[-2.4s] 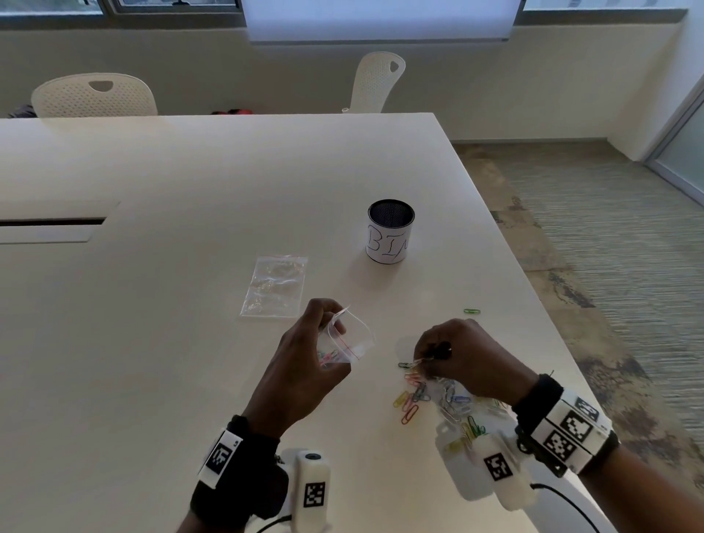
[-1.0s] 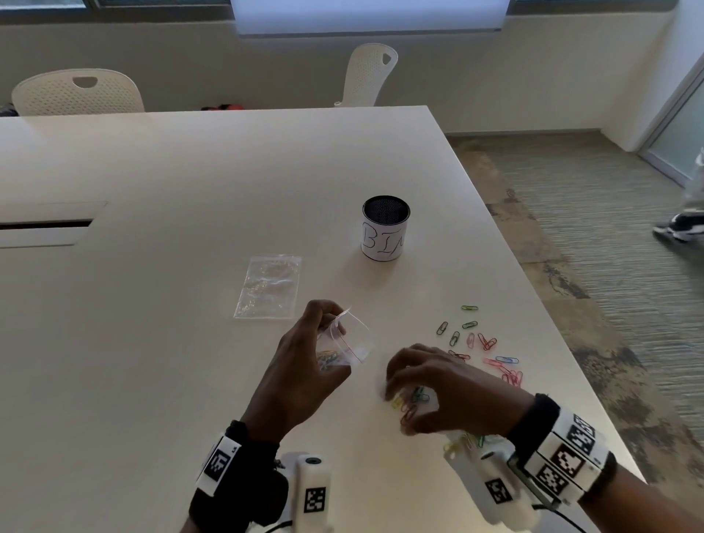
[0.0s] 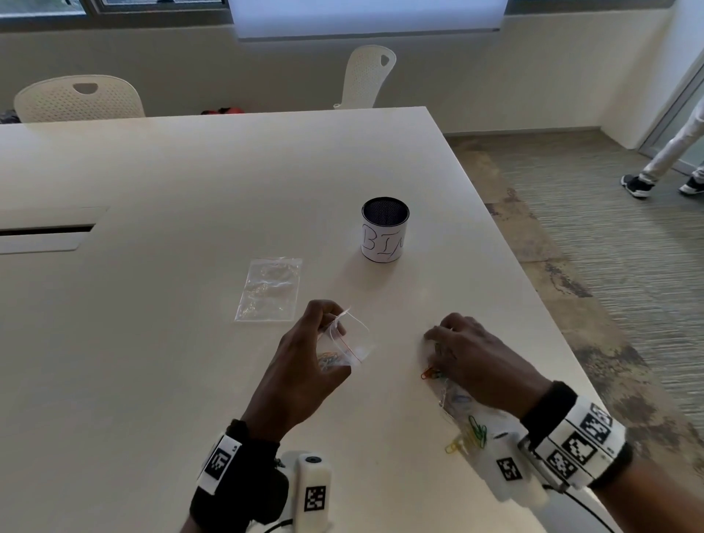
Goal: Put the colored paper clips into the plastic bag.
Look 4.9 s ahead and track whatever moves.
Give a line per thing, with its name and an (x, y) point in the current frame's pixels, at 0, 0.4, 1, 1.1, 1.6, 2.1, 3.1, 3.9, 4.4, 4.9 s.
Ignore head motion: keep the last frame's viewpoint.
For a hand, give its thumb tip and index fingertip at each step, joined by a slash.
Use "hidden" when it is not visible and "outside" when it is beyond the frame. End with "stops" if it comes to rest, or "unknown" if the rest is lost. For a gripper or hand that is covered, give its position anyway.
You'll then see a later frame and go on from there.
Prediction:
colored paper clips: (456, 401) (451, 403) (451, 401) (450, 396) (451, 398) (451, 398) (449, 384) (452, 393) (444, 387) (444, 387)
right hand: (429, 356)/(423, 337) (425, 395)/(410, 354) (432, 374)/(431, 386) (436, 371)/(431, 374) (399, 336)/(396, 324) (363, 336)/(351, 327) (444, 399)/(448, 363) (440, 362)/(438, 352) (355, 335)/(349, 324) (365, 322)/(358, 312)

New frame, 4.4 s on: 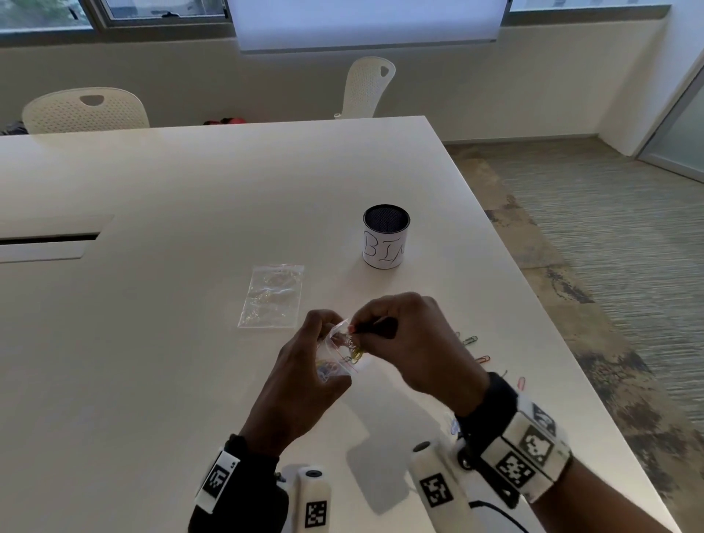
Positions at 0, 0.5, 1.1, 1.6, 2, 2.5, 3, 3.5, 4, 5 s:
clear plastic zip bag: (338, 352) (341, 349) (348, 350) (343, 350) (342, 351) (345, 351) (344, 350) (339, 356) (330, 357) (354, 346)
colored paper clips: (484, 368) (484, 368) (484, 368) (455, 403) (449, 394) (455, 413) (461, 398) (502, 377) (487, 387) (462, 403)
left hand: (348, 377)/(343, 330) (342, 376)/(341, 332) (345, 376)/(346, 334) (344, 378)/(345, 334) (342, 378)/(342, 334) (345, 378)/(345, 334) (344, 378)/(344, 334) (351, 377)/(351, 334) (360, 365)/(341, 317) (366, 363)/(354, 318)
right hand: (358, 340)/(351, 330) (368, 328)/(360, 317) (452, 340)/(448, 332) (414, 377)/(407, 353) (428, 402)/(411, 369) (435, 391)/(431, 393) (445, 363)/(444, 357) (355, 351)/(352, 347) (340, 348)/(325, 327) (455, 358)/(444, 354)

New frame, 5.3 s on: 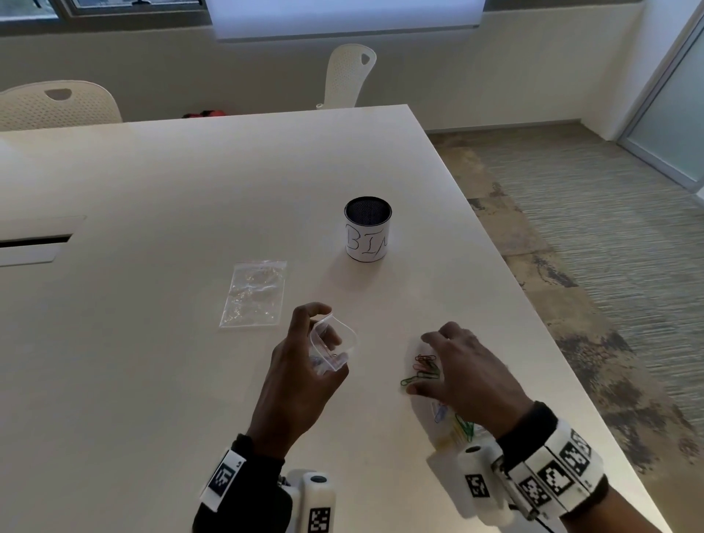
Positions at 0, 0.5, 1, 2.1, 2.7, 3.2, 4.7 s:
colored paper clips: (431, 382) (434, 395) (438, 410) (438, 410) (438, 410) (455, 409) (417, 374)
right hand: (403, 385)/(420, 346) (415, 373)/(400, 377) (413, 362)/(401, 357) (330, 329)/(319, 323) (506, 365)/(501, 354) (454, 459)/(472, 386) (415, 355)/(413, 351)

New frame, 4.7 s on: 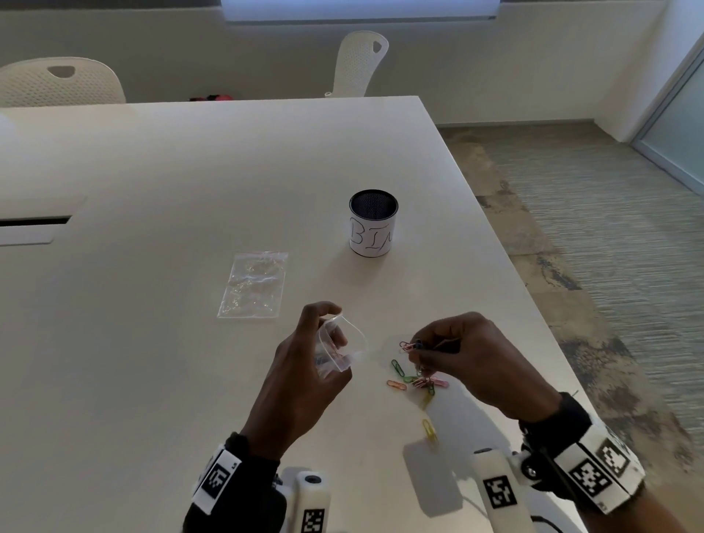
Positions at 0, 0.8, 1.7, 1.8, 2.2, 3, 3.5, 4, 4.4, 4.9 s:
colored paper clips: (418, 377) (418, 383) (407, 379) (401, 378) (412, 374) (414, 380) (400, 369) (412, 386) stops
right hand: (416, 357)/(415, 351) (385, 318)/(375, 317) (416, 388)/(412, 384) (416, 385)/(412, 385) (427, 374)/(425, 371) (387, 324)/(380, 320) (396, 374)/(391, 373) (404, 360)/(400, 362) (380, 329)/(384, 327) (396, 352)/(386, 333)

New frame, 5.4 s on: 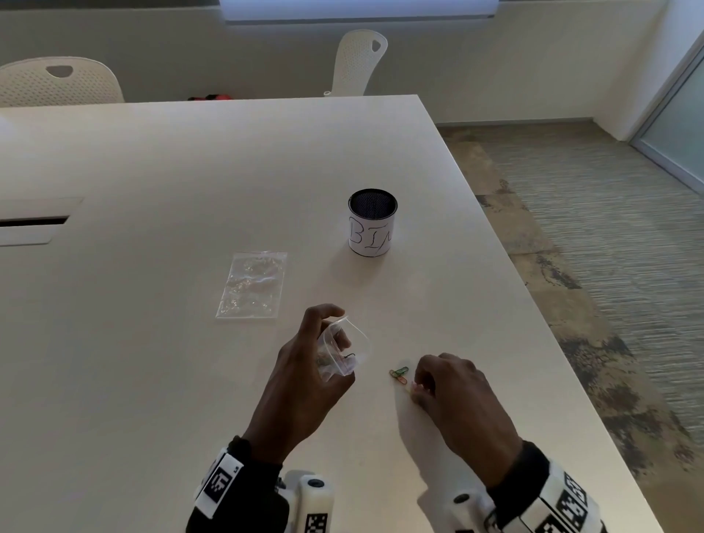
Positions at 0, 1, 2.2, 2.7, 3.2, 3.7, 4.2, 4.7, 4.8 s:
colored paper clips: (405, 380) (411, 387) (403, 378) (403, 380) (409, 394) (417, 410) (416, 419) hidden hidden
right hand: (410, 388)/(413, 382) (386, 345)/(384, 340) (412, 402)/(420, 411) (416, 394)/(418, 396) (396, 379)/(404, 382) (415, 378)/(407, 380) (413, 417)/(418, 418) (422, 352)/(413, 355) (407, 334)/(402, 340)

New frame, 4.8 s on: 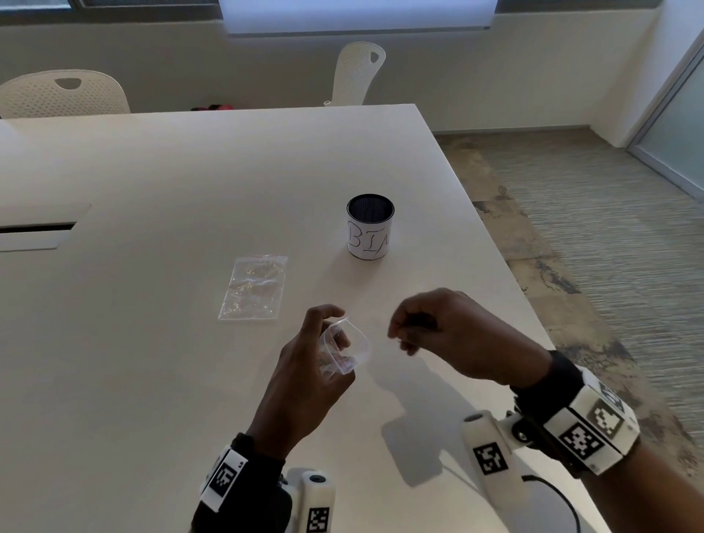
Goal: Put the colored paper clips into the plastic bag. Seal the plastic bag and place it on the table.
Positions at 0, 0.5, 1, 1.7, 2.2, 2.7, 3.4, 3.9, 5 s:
clear plastic zip bag: (344, 347) (335, 348) (324, 345) (323, 352) (339, 350) (366, 388) (364, 387) (366, 390) (363, 384)
colored paper clips: hidden hidden (313, 364) (306, 380) (342, 371) (371, 415) (367, 412) (367, 413) (364, 406)
left hand: (352, 367)/(344, 318) (347, 364)/(334, 318) (345, 366)/(312, 335) (346, 372)/(334, 343) (314, 349)/(305, 351) (330, 362)/(331, 363) (365, 350)/(364, 347) (367, 356)/(365, 349) (342, 357)/(327, 368)
right hand: (403, 332)/(398, 337) (343, 314)/(333, 310) (345, 313)/(344, 317) (343, 319)/(342, 317) (367, 298)/(370, 298) (396, 340)/(394, 337) (377, 349)/(379, 352) (375, 354)/(378, 356) (392, 344)/(400, 353)

